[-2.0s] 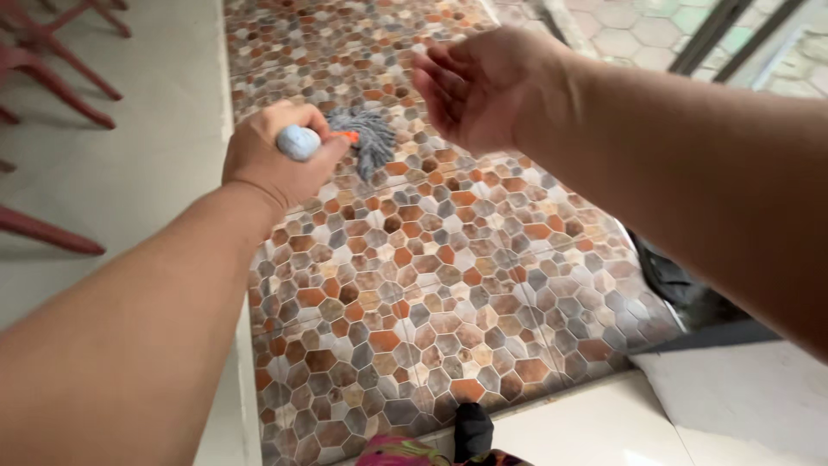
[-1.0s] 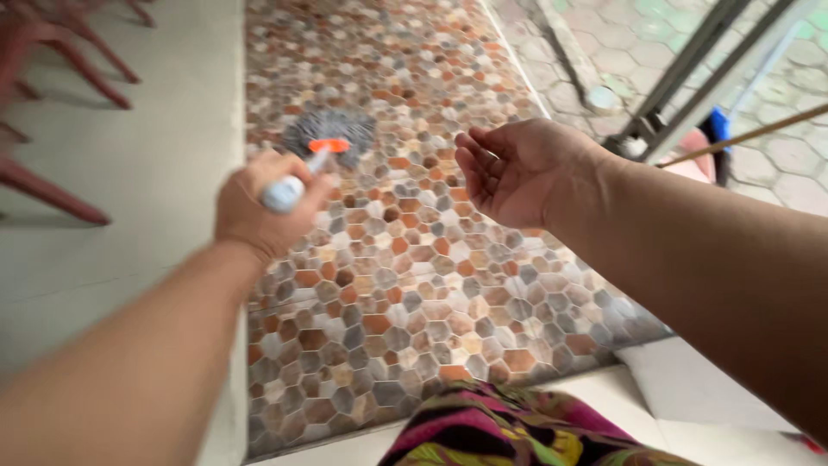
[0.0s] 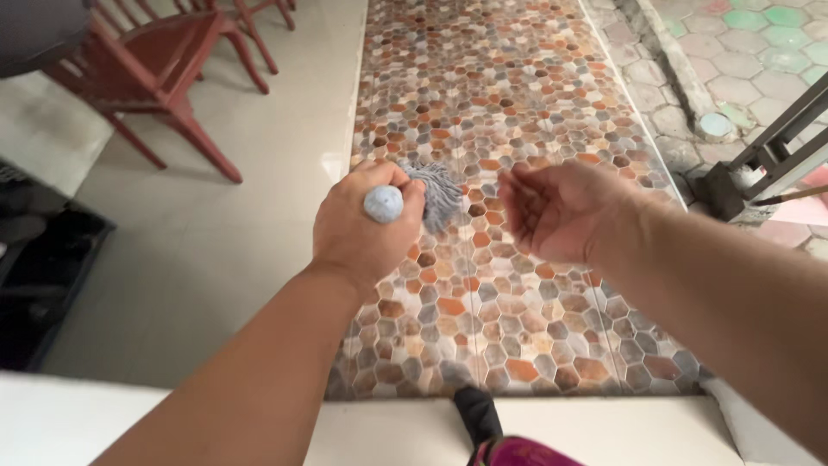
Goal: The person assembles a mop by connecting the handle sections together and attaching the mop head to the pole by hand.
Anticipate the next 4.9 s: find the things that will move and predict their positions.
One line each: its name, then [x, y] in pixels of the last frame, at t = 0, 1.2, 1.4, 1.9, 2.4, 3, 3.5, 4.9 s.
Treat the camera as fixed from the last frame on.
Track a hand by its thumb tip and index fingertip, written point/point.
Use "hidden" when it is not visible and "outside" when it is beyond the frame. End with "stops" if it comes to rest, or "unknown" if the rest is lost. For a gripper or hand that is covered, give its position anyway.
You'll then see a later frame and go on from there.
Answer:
gray string mop with white and blue handle: [405, 198] [364, 278] outside [307, 428] [352, 151] [353, 162] [257, 408] outside
left hand: [417, 190]/[405, 201] [397, 294]/[374, 306] [325, 461]/outside [328, 385]/[316, 438] [355, 117]/[350, 125] [375, 181]/[358, 186] [289, 362]/[268, 375] unknown
right hand: [528, 173]/[507, 177] [490, 228]/[473, 230] [478, 294]/[456, 298] [491, 267]/[466, 269] [475, 191]/[457, 189] [462, 173]/[444, 175] [426, 287]/[405, 290] [136, 435]/outside

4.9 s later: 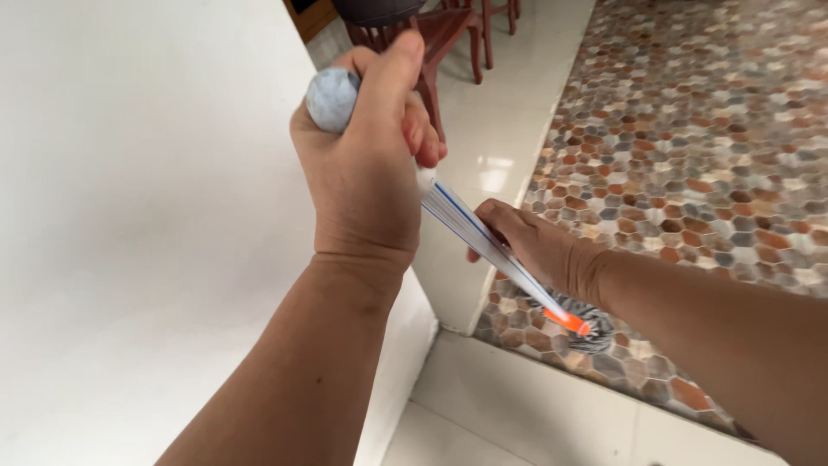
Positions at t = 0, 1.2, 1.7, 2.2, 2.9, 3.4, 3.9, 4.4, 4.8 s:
gray string mop with white and blue handle: [481, 241] outside outside outside outside outside outside [813, 154] outside
left hand: [404, 40]/[387, 119] outside outside outside outside outside outside outside outside/[827, 236]
right hand: [486, 205]/[468, 248] outside outside outside outside outside outside outside/[805, 236] outside

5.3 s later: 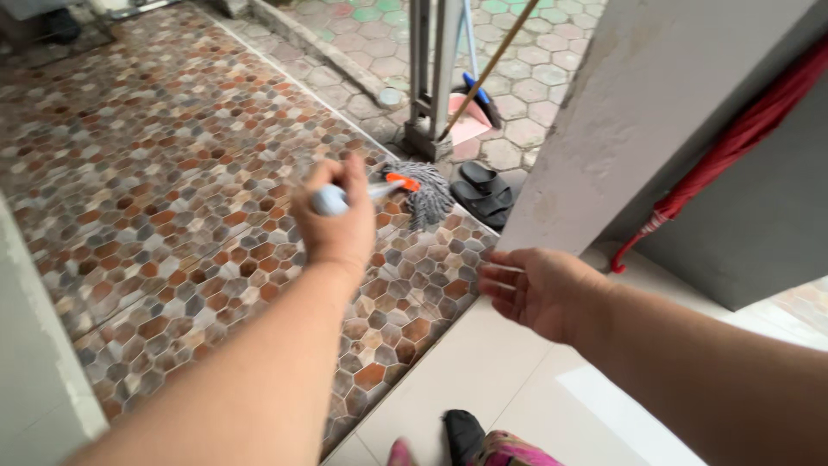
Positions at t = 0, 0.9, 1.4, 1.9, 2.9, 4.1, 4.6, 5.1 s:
gray string mop with white and blue handle: [378, 190] [354, 248] [288, 270] [160, 365] [386, 291] [117, 337] [61, 312] outside
left hand: [355, 157]/[352, 189] [312, 226]/[326, 258] [175, 198]/[182, 235] outside [307, 281]/[322, 306] outside unknown
right hand: [502, 257]/[489, 263] [485, 250]/[473, 257] [431, 243]/[420, 249] [279, 376]/[269, 318] [418, 296]/[410, 278] [183, 234]/[189, 269] outside outside

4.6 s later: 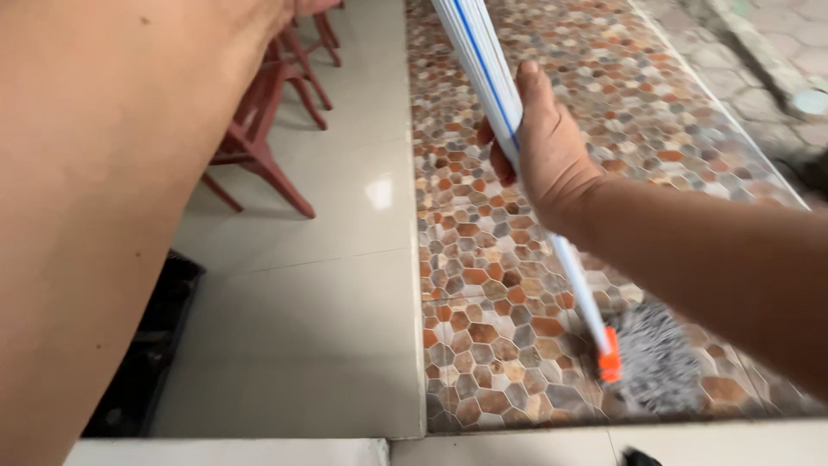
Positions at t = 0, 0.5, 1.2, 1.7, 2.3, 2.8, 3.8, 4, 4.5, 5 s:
gray string mop with white and blue handle: [524, 171] [408, 224] [506, 223] [718, 273] [634, 221] [463, 231] [325, 325] [316, 360] [315, 319] [260, 338]
right hand: [538, 64]/[491, 142] [405, 152]/[394, 231] [498, 182]/[483, 249] [698, 274]/[681, 277] [630, 219]/[603, 238] [466, 190]/[426, 243] [348, 306]/[373, 352] [352, 310]/[381, 373] [348, 270]/[372, 335] [289, 277]/[319, 341]

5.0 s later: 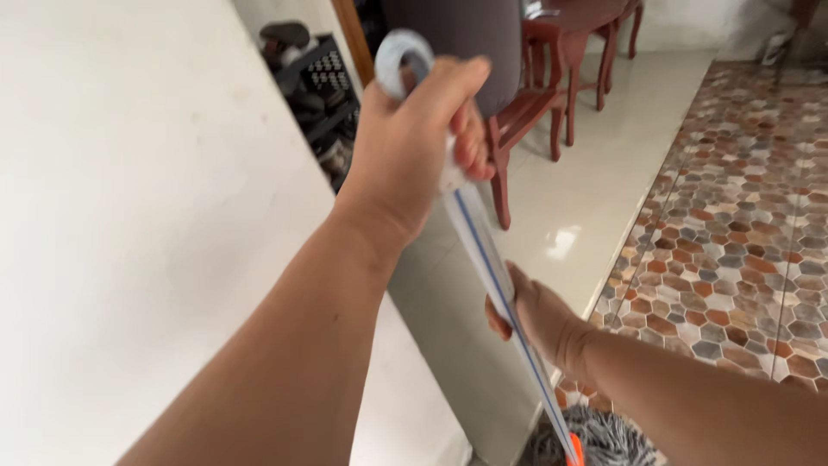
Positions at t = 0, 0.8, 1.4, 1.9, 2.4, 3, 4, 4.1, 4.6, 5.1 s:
gray string mop with white and blue handle: [497, 285] [701, 352] outside outside outside outside outside outside outside outside
left hand: [482, 62]/[455, 125] [614, 213]/[615, 257] outside outside outside outside outside outside outside outside
right hand: [510, 259]/[505, 318] [660, 328]/[645, 325] outside outside outside outside outside outside outside outside

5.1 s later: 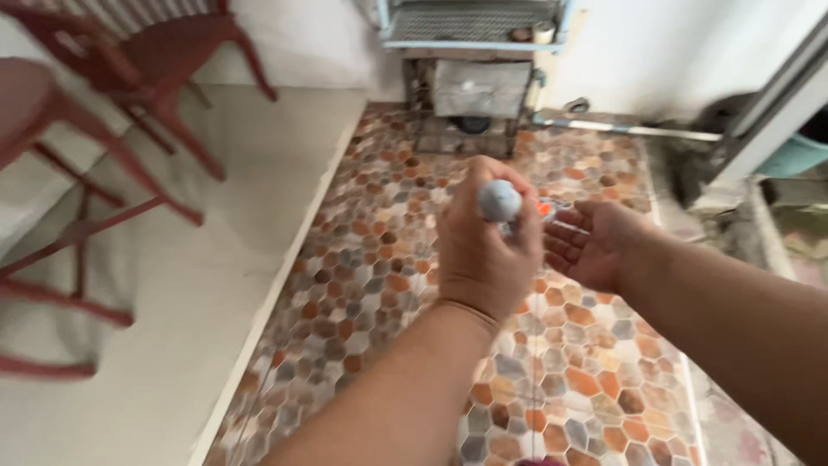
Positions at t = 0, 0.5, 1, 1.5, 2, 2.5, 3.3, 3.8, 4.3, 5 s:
gray string mop with white and blue handle: [524, 207] [458, 77] [429, 77] [276, 58] [174, 60] [89, 90] [59, 173] [135, 177] [156, 168] [205, 194]
left hand: [533, 187]/[519, 184] [448, 74]/[439, 71] [382, 25]/[375, 22] outside outside outside outside outside/[55, 124] [30, 62]/[85, 91] [16, 123]/[52, 145]
right hand: [581, 203]/[554, 212] [524, 135]/[515, 140] [472, 104]/[466, 102] [328, 98]/[331, 91] [209, 102]/[207, 86] [137, 139]/[137, 123] [150, 219]/[129, 221] [176, 212]/[161, 210] [197, 213]/[186, 208] [257, 224]/[238, 219]

